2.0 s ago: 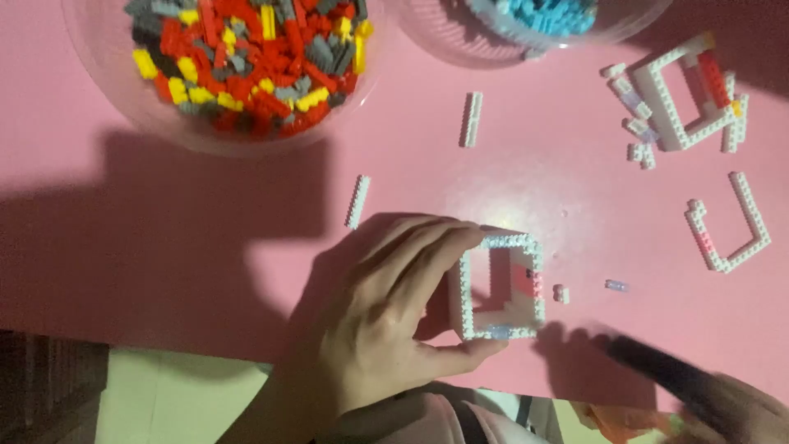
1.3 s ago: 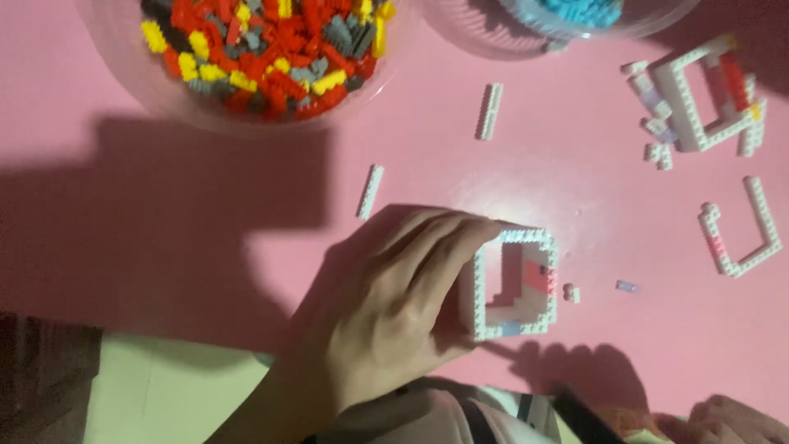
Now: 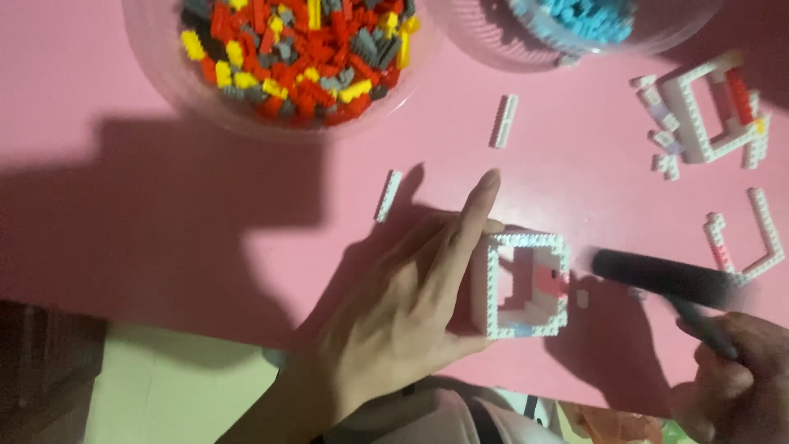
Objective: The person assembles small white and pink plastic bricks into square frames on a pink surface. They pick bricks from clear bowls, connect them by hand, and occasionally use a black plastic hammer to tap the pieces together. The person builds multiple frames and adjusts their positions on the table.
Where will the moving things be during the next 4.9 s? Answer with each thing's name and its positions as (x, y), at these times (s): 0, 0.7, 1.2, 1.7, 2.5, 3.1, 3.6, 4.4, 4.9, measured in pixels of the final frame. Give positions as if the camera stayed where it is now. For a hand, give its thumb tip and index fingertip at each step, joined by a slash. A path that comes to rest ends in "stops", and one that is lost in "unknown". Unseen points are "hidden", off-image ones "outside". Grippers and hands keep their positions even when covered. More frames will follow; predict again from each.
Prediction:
white brick box with pink door and blue windows: (524, 285) (534, 288) (579, 354) (586, 387) (597, 377) (603, 389) (583, 389) (600, 393) (592, 366)
black plastic hammer: (684, 302) (674, 223) (630, 199) stops
left hand: (500, 327)/(489, 186) (518, 356)/(500, 191) (571, 350)/(569, 291) (557, 425)/(558, 323) (589, 420)/(575, 320) (606, 436)/(584, 341) (600, 442)/(582, 344) (590, 442)/(601, 344) (586, 391)/(584, 334)
right hand: (732, 323)/(680, 323) (736, 309)/(703, 279) (572, 419)/(611, 267) (615, 422)/(625, 315) (577, 429)/(590, 331) (588, 437)/(600, 341) outside/(576, 342) outside/(618, 349) (582, 426)/(595, 341)

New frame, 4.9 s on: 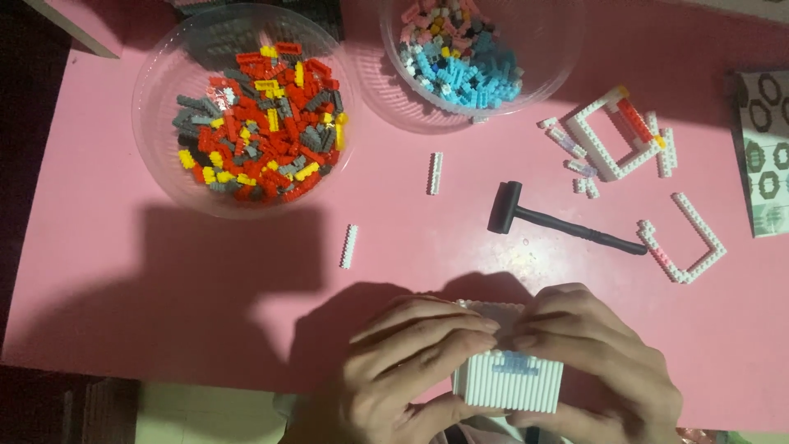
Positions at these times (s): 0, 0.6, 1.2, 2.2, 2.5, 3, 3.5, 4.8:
white brick box with pink door and blue windows: (508, 365) (516, 365) (462, 307) (477, 311) (464, 303) (451, 297) (437, 294) (484, 301)
long white brick strip: (435, 174) (435, 174) (435, 174) (435, 174) (435, 174) (435, 174) (435, 174) (522, 251)
left hand: (497, 385)/(489, 337) (489, 436)/(470, 268) (479, 352)/(432, 264) (478, 350)/(447, 244) (487, 340)/(424, 249) (468, 340)/(400, 249) (437, 326)/(383, 256) (522, 380)/(501, 291)
right hand: (511, 420)/(517, 345) (549, 430)/(550, 337) (579, 321)/(602, 293) (576, 294)/(586, 287) (578, 293)/(584, 286) (577, 289)/(576, 278) (602, 191)/(604, 183) (539, 262)/(551, 233)

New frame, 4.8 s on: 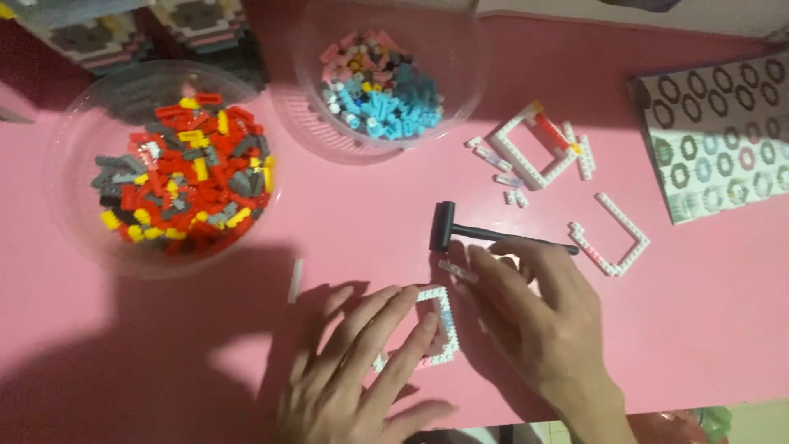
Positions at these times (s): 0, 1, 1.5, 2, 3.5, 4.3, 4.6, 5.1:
white brick box with pink door and blue windows: (419, 328) (374, 270) (376, 276) (379, 292) (384, 278) stops
U-shaped white and pink brick frame: (609, 238) (487, 350) (443, 337) (383, 297) (425, 359) (430, 361) (423, 361) (420, 375)
white square frame with red and yellow bricks: (535, 146) (535, 146) (535, 146) (535, 146) (677, 131) (591, 216) stops
left hand: (461, 401)/(432, 316) (386, 303)/(322, 237) (370, 312)/(319, 246) (375, 323)/(320, 251) (377, 322)/(321, 277) (455, 409)/(416, 354) (430, 375)/(414, 385) (430, 401)/(416, 400)
right hand: (473, 280)/(476, 253) (490, 403)/(502, 308) (447, 394)/(477, 281) (395, 338)/(404, 251) (669, 161)/(677, 172) (596, 259)/(606, 263) (603, 309)/(614, 292) (561, 308)/(567, 309)

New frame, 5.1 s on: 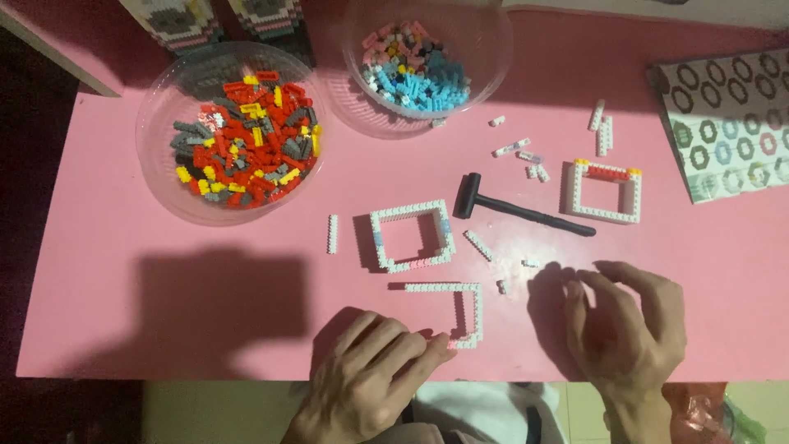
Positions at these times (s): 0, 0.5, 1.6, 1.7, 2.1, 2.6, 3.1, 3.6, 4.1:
left hand: (454, 342)/(442, 340) (444, 327)/(431, 346) (487, 353)/(428, 274) (491, 346)/(430, 272) (478, 349)/(427, 275) (458, 330)/(423, 289) (442, 319)/(438, 292) (446, 317)/(432, 287) (451, 374)/(440, 311)
right hand: (580, 276)/(586, 277) (593, 270)/(594, 278) (475, 349)/(467, 290) (466, 346)/(460, 288) (460, 342)/(460, 285) (479, 298)/(489, 296) (480, 331)/(489, 315) (536, 267)/(534, 260) (535, 276)/(533, 261)

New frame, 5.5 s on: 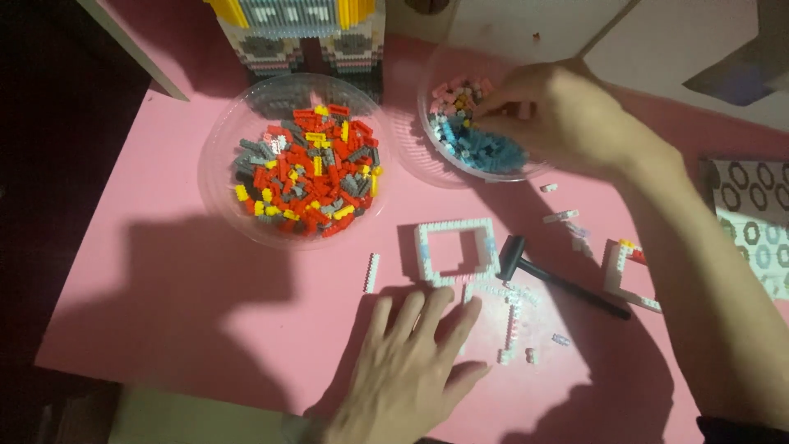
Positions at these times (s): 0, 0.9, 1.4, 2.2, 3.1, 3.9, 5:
U-shaped white and pink brick frame: (492, 318) (462, 306) (466, 308) (466, 307) (473, 308) stops
left hand: (487, 365)/(475, 299) (456, 353)/(441, 291) (448, 343)/(447, 290) (421, 328)/(447, 285) (458, 324)/(449, 292) (453, 320)/(450, 293) (454, 329)/(453, 293)
right hand: (480, 126)/(477, 123) (553, 293)/(574, 303) (454, 368)/(469, 347) (461, 362)/(468, 351) (468, 369)/(472, 348) (468, 352)/(467, 342) (533, 369)/(530, 341)

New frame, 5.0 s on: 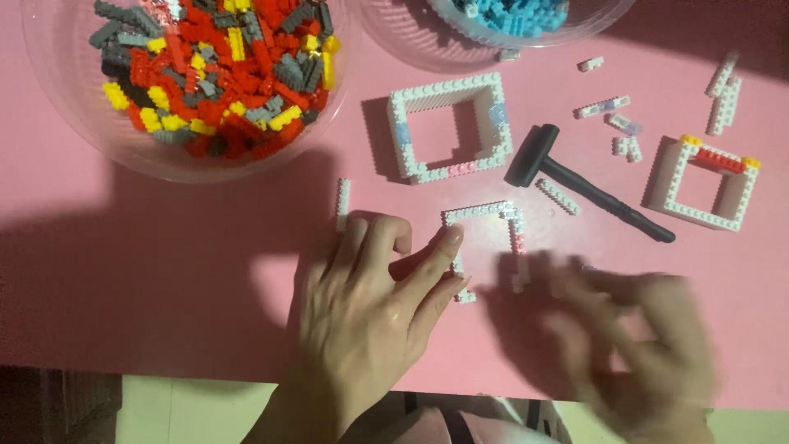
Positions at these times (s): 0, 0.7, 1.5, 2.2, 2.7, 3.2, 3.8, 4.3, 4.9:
U-shaped white and pink brick frame: (486, 249) (496, 248) (492, 257) (494, 242) (499, 245) (498, 248) (501, 236) stops
left hand: (463, 270)/(461, 226) (487, 293)/(463, 233) (478, 293)/(457, 242) (466, 266)/(464, 227) (471, 268)/(473, 223) (462, 268)/(468, 225) (461, 249)/(467, 214) (467, 250)/(465, 211) (466, 250)/(468, 201)
right hand: (563, 313)/(562, 280) (675, 151)/(672, 135) outside (636, 255)/(635, 223) (672, 57)/(679, 51) outside outside outside outside

